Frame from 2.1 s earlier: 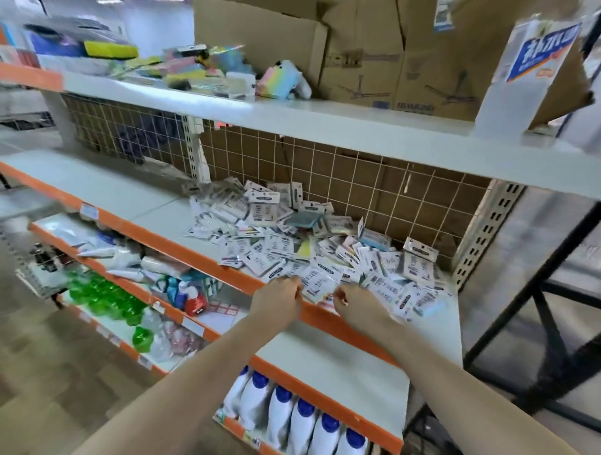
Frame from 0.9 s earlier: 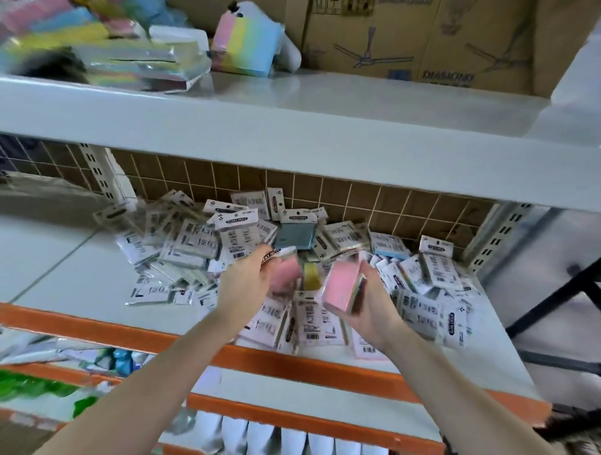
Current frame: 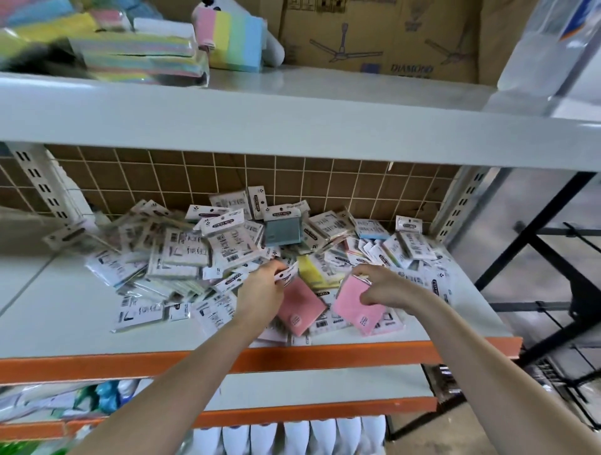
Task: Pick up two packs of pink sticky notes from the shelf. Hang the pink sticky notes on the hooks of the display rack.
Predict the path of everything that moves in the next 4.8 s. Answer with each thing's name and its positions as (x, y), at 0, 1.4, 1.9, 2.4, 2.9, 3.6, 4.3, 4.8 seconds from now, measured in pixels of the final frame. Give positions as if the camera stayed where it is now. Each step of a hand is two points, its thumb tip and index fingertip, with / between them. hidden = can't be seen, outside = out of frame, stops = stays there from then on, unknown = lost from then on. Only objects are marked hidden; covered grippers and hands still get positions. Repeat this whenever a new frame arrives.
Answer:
pink sticky note pack: (360, 304) outside outside outside outside outside outside outside
pink sticky note pack: (299, 300) outside outside outside outside outside outside outside
left hand: (277, 277)/(285, 263) outside outside outside outside outside outside outside
right hand: (364, 299)/(348, 273) outside outside outside outside outside outside outside

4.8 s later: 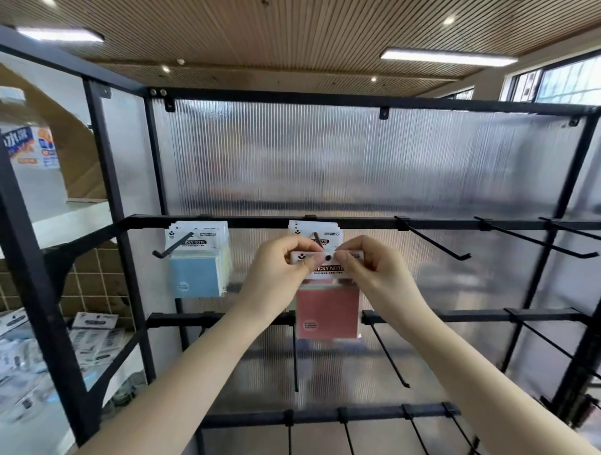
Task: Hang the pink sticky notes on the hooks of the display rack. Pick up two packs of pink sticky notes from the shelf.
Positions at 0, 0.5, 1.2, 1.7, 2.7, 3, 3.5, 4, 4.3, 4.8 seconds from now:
pink sticky note pack: (327, 298) (314, 271) (313, 264) stops
left hand: (326, 254)/(328, 252) (314, 237)/(305, 232) (288, 262)/(277, 270) (217, 389)/(217, 389) outside outside outside outside outside outside
right hand: (334, 252)/(332, 256) (327, 259)/(335, 244) (331, 288)/(341, 295) (243, 377)/(246, 384) outside outside outside outside outside outside

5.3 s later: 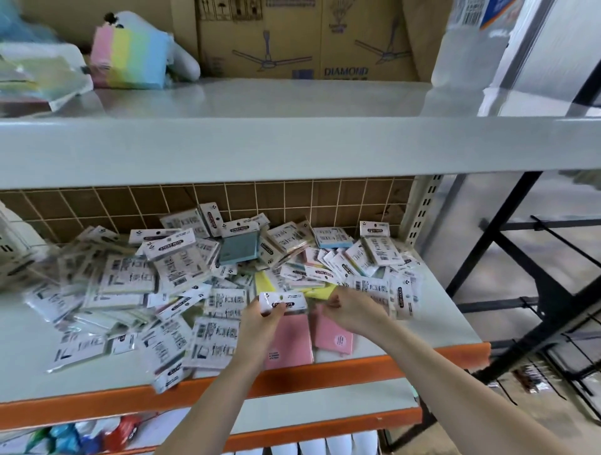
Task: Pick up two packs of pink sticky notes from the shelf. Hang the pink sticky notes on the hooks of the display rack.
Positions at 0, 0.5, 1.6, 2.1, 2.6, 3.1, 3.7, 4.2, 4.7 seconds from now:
pink sticky note pack: (287, 333) (296, 324) outside outside outside outside outside outside outside
pink sticky note pack: (333, 328) (353, 325) outside outside outside outside outside outside outside
left hand: (282, 302)/(275, 313) (287, 289)/(285, 299) outside outside outside outside outside outside outside
right hand: (318, 306)/(332, 309) (351, 300)/(348, 293) outside outside outside outside outside outside outside

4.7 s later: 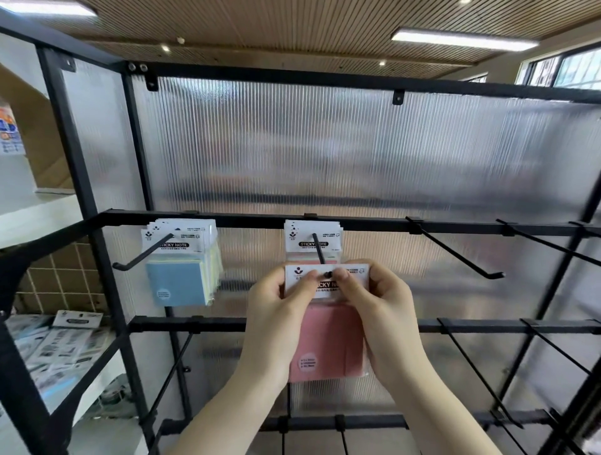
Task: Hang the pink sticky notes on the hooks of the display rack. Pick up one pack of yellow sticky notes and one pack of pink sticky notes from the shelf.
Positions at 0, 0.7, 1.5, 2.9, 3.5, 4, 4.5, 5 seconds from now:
pink sticky note pack: (325, 324) (313, 266) hidden hidden hidden hidden hidden hidden
pink sticky note pack: (328, 326) (315, 268) (317, 259) stops
left hand: (321, 268)/(323, 268) (308, 234)/(285, 234) (211, 378)/(212, 393) outside outside outside outside outside
right hand: (334, 268)/(332, 273) (328, 241)/(343, 230) (242, 370)/(241, 380) outside outside outside outside outside

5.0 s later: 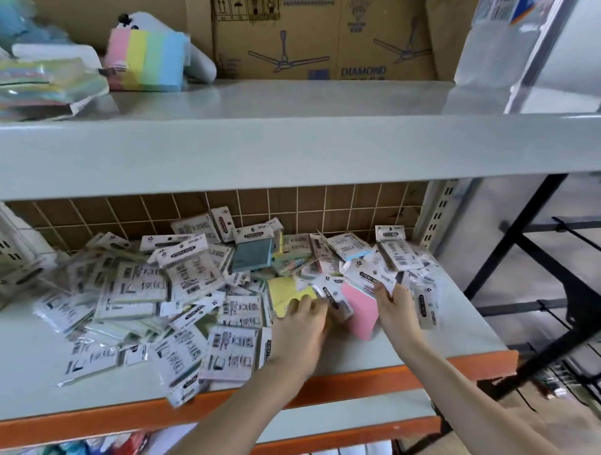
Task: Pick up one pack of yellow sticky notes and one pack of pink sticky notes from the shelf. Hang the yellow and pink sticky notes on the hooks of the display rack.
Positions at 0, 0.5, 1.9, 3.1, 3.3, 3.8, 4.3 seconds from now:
yellow sticky note pack: (293, 296) (299, 303) outside outside outside outside outside
pink sticky note pack: (361, 302) (361, 311) outside outside outside outside outside
left hand: (324, 318)/(324, 295) (314, 296)/(310, 262) outside outside outside outside outside
right hand: (378, 283)/(387, 303) (379, 298)/(380, 292) outside outside outside outside outside

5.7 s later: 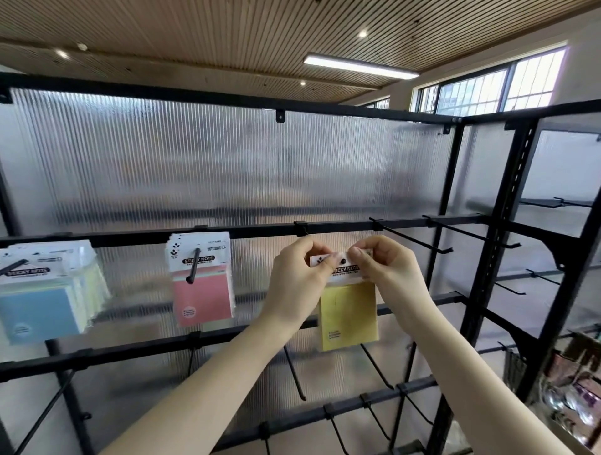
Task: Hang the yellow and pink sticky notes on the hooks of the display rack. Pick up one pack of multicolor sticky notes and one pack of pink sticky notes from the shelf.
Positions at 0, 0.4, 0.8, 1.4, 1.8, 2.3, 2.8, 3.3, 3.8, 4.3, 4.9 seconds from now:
yellow sticky note pack: (347, 305) (322, 282) (307, 255) (305, 259) (305, 259) hidden hidden hidden hidden hidden hidden
left hand: (340, 250)/(336, 255) (319, 242)/(314, 244) (291, 240)/(283, 240) (269, 321)/(268, 324) (164, 427)/(177, 418) outside outside outside outside outside outside
right hand: (347, 248)/(348, 251) (342, 260)/(347, 244) (305, 257)/(324, 238) (315, 302)/(313, 312) (191, 390)/(189, 412) outside outside outside outside outside outside

